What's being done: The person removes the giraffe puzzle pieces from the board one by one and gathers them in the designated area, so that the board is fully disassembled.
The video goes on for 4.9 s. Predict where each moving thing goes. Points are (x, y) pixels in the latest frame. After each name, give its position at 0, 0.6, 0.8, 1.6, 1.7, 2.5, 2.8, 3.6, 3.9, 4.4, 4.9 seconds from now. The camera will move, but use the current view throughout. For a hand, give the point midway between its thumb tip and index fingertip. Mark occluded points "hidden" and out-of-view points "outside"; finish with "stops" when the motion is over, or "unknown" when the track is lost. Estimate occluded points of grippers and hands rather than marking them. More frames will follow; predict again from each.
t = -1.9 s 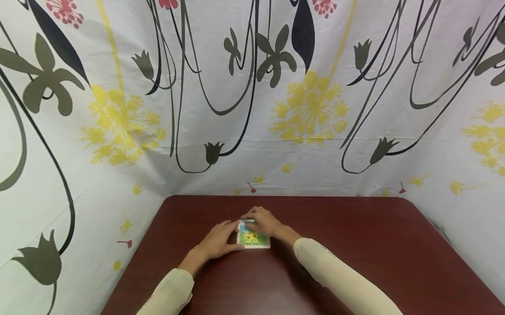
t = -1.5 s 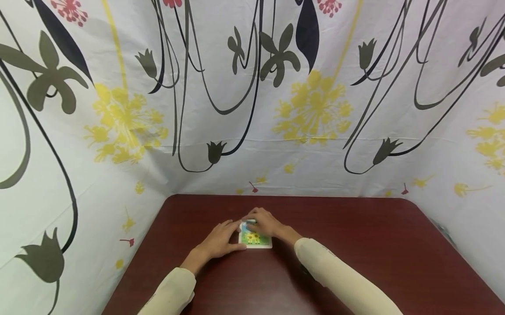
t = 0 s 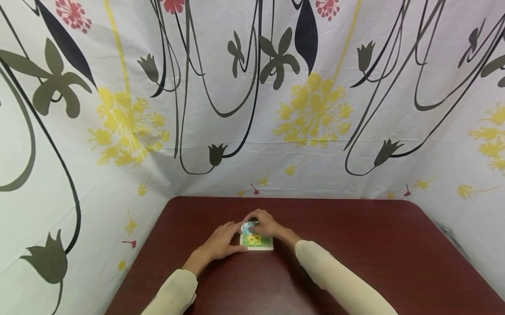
light blue and white corner puzzle piece: (248, 227) (248, 227) (248, 227) (247, 226) (247, 226) (248, 226) (248, 224) (265, 221) (272, 222) (285, 224) (285, 224)
right hand: (252, 226) (250, 225) (250, 225) (252, 223) (252, 224) (252, 223) (253, 222) (270, 218) (279, 218) (290, 220) (290, 221)

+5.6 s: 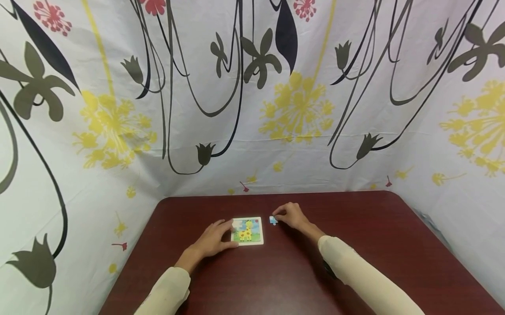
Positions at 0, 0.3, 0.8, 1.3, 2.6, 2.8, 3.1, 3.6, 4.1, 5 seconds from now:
right hand: (279, 216) (279, 216) (277, 214) (269, 214) (248, 221) stops

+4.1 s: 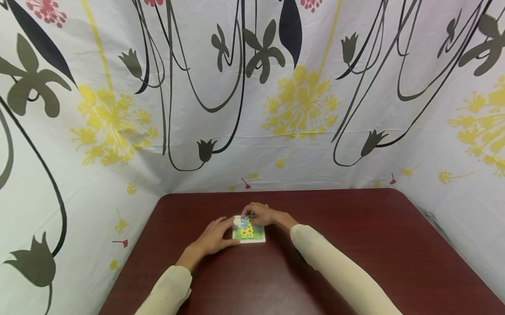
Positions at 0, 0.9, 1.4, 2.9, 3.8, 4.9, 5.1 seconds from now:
blue and yellow giraffe-head puzzle piece: (246, 221) (246, 221) (246, 221) (248, 221) (248, 221) (269, 207) (276, 209)
right hand: (250, 220) (250, 219) (250, 219) (254, 219) (253, 218) (277, 205) (283, 207)

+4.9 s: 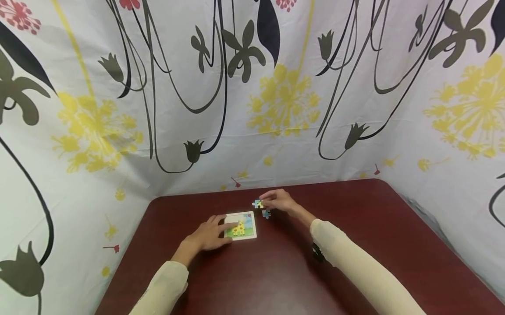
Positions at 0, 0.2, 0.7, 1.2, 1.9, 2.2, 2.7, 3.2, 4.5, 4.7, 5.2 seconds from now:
blue and yellow giraffe-head puzzle piece: (258, 204) (264, 205) (275, 209) (282, 210) stops
right hand: (266, 202) (272, 203) (282, 206) (289, 207) (291, 208) (291, 208) (279, 206) (265, 209) (249, 217) stops

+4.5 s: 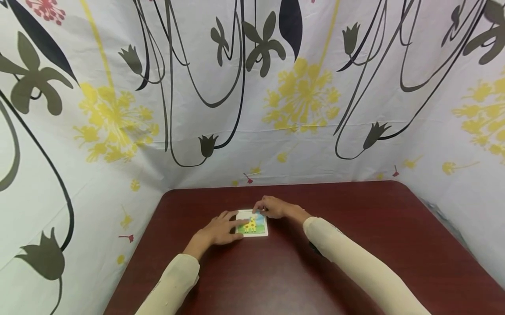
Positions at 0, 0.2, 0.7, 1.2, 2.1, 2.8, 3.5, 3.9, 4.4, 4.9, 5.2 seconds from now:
blue corner puzzle piece with red mark: (260, 216) (260, 216) (260, 216) (260, 216) (261, 214) (274, 210) (295, 209) (305, 208) (315, 208) (318, 210) (319, 210)
right hand: (262, 214) (262, 213) (262, 214) (262, 213) (262, 212) (276, 206) (297, 205) (308, 203) (318, 204) (321, 206) (322, 206)

